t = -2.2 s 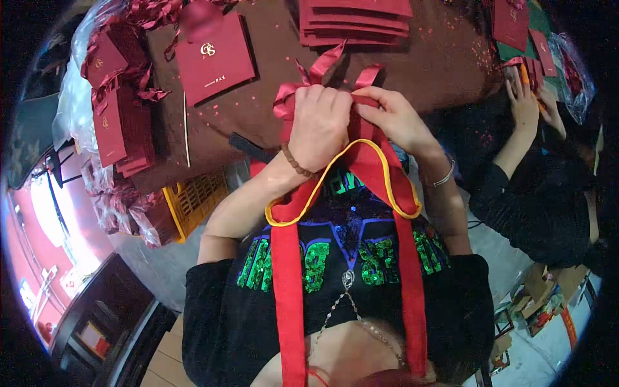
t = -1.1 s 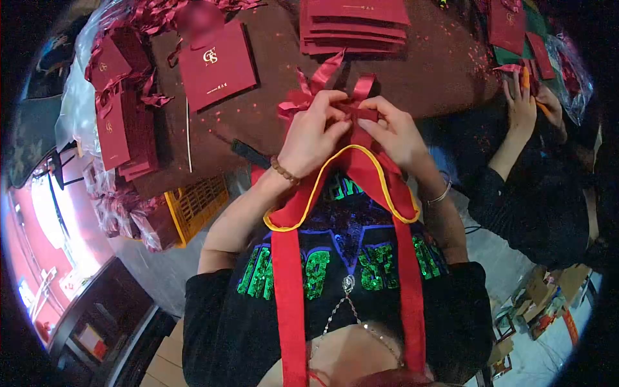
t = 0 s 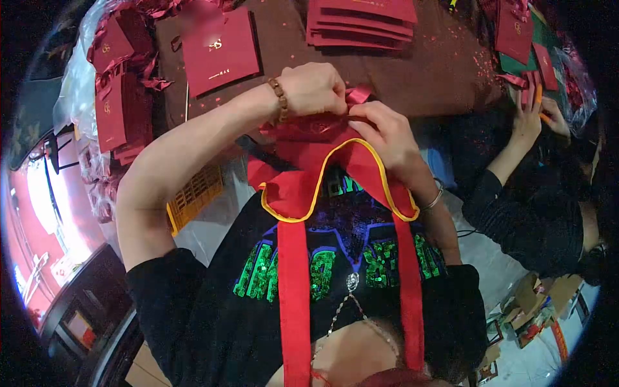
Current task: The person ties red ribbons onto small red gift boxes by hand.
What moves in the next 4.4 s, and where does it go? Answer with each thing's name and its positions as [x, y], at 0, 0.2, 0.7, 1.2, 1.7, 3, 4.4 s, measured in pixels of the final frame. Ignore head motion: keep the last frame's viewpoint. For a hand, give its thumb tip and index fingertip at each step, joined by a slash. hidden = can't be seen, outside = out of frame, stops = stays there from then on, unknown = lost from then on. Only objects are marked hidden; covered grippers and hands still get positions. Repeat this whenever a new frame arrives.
red paper gift bag with gold logo: [324, 134] [325, 132] [327, 134] [318, 134] [320, 130] [304, 136] [164, 42]
red satin ribbon: [317, 127] [318, 129] [317, 132] [294, 119] [318, 115] [290, 147] [152, 22]
left hand: [339, 112]/[336, 110] [341, 110]/[336, 110] [345, 104]/[338, 101] [315, 53]/[305, 54] [292, 132]/[296, 116] [324, 61]/[314, 69] [203, 72]/[185, 26]
right hand: [355, 125]/[355, 113] [354, 125]/[355, 113] [352, 125]/[351, 117] [349, 129]/[350, 121] [354, 120]/[354, 112] [322, 137]/[327, 100] [313, 47]/[311, 32]

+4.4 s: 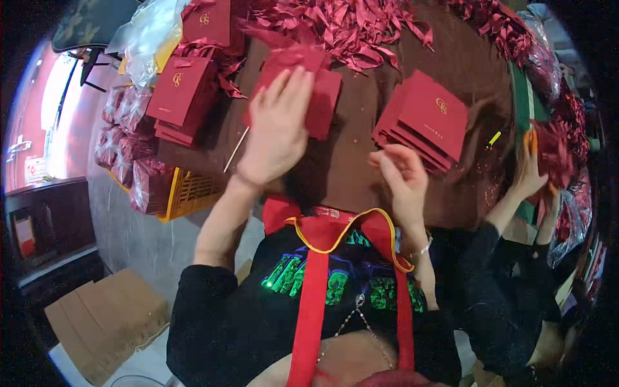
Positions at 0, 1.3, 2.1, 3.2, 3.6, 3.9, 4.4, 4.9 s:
red paper gift bag with gold logo: [290, 85] [271, 77] stops
red paper gift bag with gold logo: [434, 112] [432, 119] [363, 195] stops
red satin ribbon: hidden hidden hidden [356, 119] [351, 123] [362, 125] [338, 130] [329, 136]
left hand: [295, 124]/[307, 78] [403, 131]/[394, 103] [370, 57]/[380, 49] [337, 108]/[332, 101] [334, 134]/[331, 119] [342, 120]/[339, 113] [357, 165]/[359, 158] [366, 170]/[363, 166]
right hand: [387, 159]/[389, 144] [449, 125]/[486, 111] [371, 181]/[378, 166] [372, 175]/[381, 168] [377, 172]/[380, 166] [376, 170]/[378, 163] [378, 177]/[377, 168] [377, 178]/[375, 167]

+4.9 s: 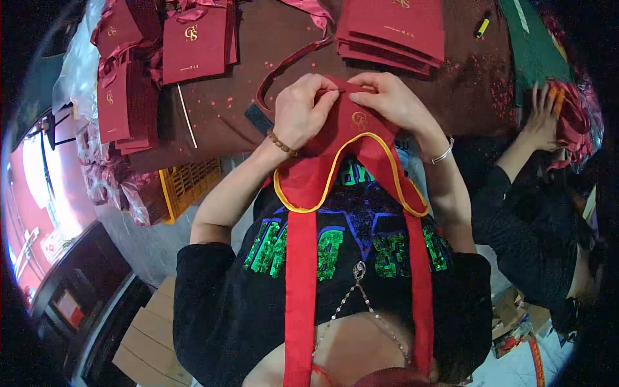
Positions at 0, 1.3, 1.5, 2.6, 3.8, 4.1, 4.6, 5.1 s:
red paper gift bag with gold logo: [352, 121] [331, 133] [330, 132] [353, 130] [369, 134] [371, 134] [374, 138] [376, 137]
red satin ribbon: [276, 71] [299, 120] [298, 124] [302, 105] [299, 123] [299, 123] [304, 126] [306, 122]
left hand: [334, 93]/[330, 89] [334, 102]/[326, 100] [331, 109]/[323, 105] [299, 33]/[294, 27] [365, 115]/[361, 111] [367, 111]/[356, 109] [374, 116]/[366, 113] [371, 121]/[370, 113]
right hand: [353, 98]/[349, 86] [343, 120]/[346, 103] [344, 118]/[344, 102] [388, 122]/[392, 105] [381, 121]/[380, 113] [383, 121]/[375, 111] [383, 123]/[377, 112] [384, 121]/[383, 106]

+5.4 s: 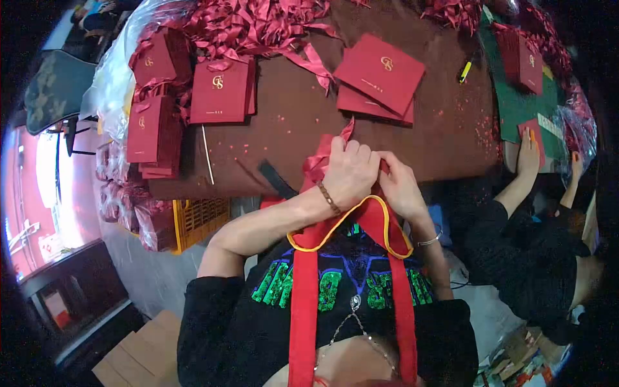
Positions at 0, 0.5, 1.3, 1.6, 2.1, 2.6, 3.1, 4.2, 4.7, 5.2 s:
red paper gift bag with gold logo: [346, 179] [343, 179] [336, 180] [337, 183] [339, 182] [330, 184] [326, 186] [337, 164] [340, 169] [344, 171]
red satin ribbon: [311, 167] [307, 164] [330, 183] [324, 194] [339, 180] [329, 186] [357, 140] [319, 118] [329, 112] [338, 111]
red satin ribbon: [315, 63] [315, 63] [315, 63] [315, 63] [315, 63] [315, 63] [315, 63] [307, 72] [291, 83] [288, 100]
left hand: [369, 169]/[368, 161] [364, 170]/[362, 162] [357, 152]/[351, 152] [357, 160]/[356, 161] [331, 106]/[323, 110] [352, 134]/[353, 135] [334, 110]/[350, 102] [296, 85]/[295, 81] [290, 117]/[288, 112] [318, 148]/[319, 141]
right hand: [378, 167]/[377, 153] [378, 171]/[375, 156] [369, 175]/[370, 162] [364, 175]/[366, 163] [367, 173]/[370, 158] [359, 176]/[361, 161] [363, 179]/[373, 169] [340, 149]/[327, 137] [339, 138]/[338, 129] [347, 145]/[347, 138]

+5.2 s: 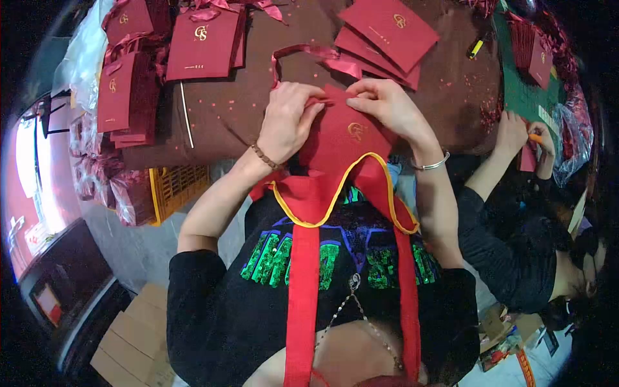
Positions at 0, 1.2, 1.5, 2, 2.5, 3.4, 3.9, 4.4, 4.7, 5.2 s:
red paper gift bag with gold logo: [346, 134] [342, 147] [343, 147] [344, 148] [344, 148] [342, 146] [338, 148] [330, 153] [330, 153] [335, 148]
red satin ribbon: [343, 67] [339, 80] [340, 80] [342, 83] [345, 83] [342, 88] [341, 87] [346, 98] [351, 100] [354, 89]
red satin ribbon: [285, 51] [292, 56] [295, 55] [296, 56] [296, 56] [299, 56] [295, 54] [295, 57] [285, 105] [334, 97]
left hand: [320, 107]/[321, 98] [332, 115]/[325, 113] [334, 117]/[328, 113] [337, 119]/[331, 116] [333, 123]/[333, 118] [330, 122]/[331, 117] [334, 123]/[335, 120] [334, 107]/[328, 107] [333, 121]/[329, 119] [334, 91]/[335, 74]
right hand: [350, 105]/[350, 97] [348, 117]/[340, 108] [349, 118]/[342, 107] [349, 122]/[343, 111] [350, 121]/[345, 112] [350, 121]/[346, 110] [350, 122]/[346, 109] [344, 134]/[348, 123] [342, 136]/[346, 124] [348, 131]/[355, 113]

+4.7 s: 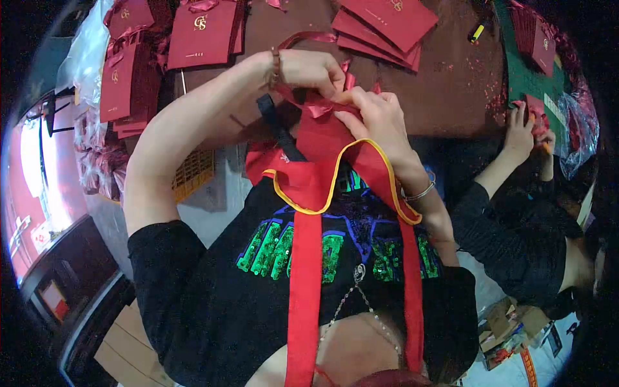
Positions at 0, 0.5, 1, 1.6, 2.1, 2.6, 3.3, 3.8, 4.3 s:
red paper gift bag with gold logo: [329, 134] [334, 128] [341, 128] [347, 129] [365, 126] [367, 127] [364, 127] [364, 127] [369, 134]
red satin ribbon: [348, 79] [351, 69] [358, 74] [368, 81] [371, 89] [371, 88] [369, 85] [367, 83] [372, 91]
red satin ribbon: [282, 87] [331, 78] [311, 100] [292, 87] [309, 91] [311, 82] [306, 89] [302, 89] [308, 90]
left hand: [331, 101]/[327, 101] [331, 72]/[332, 56] [317, 49]/[321, 35] [207, 25]/[231, 23] [357, 115]/[363, 101] [360, 114]/[361, 106] [364, 112]/[361, 109] [364, 111]/[359, 110] [365, 122]/[366, 116]
right hand: [340, 115]/[343, 104] [346, 111]/[353, 93] [378, 123]/[384, 105] [387, 121]/[391, 110] [379, 110]/[378, 107] [380, 115]/[378, 109] [377, 116]/[375, 107] [378, 118]/[374, 109] [381, 125]/[379, 114]

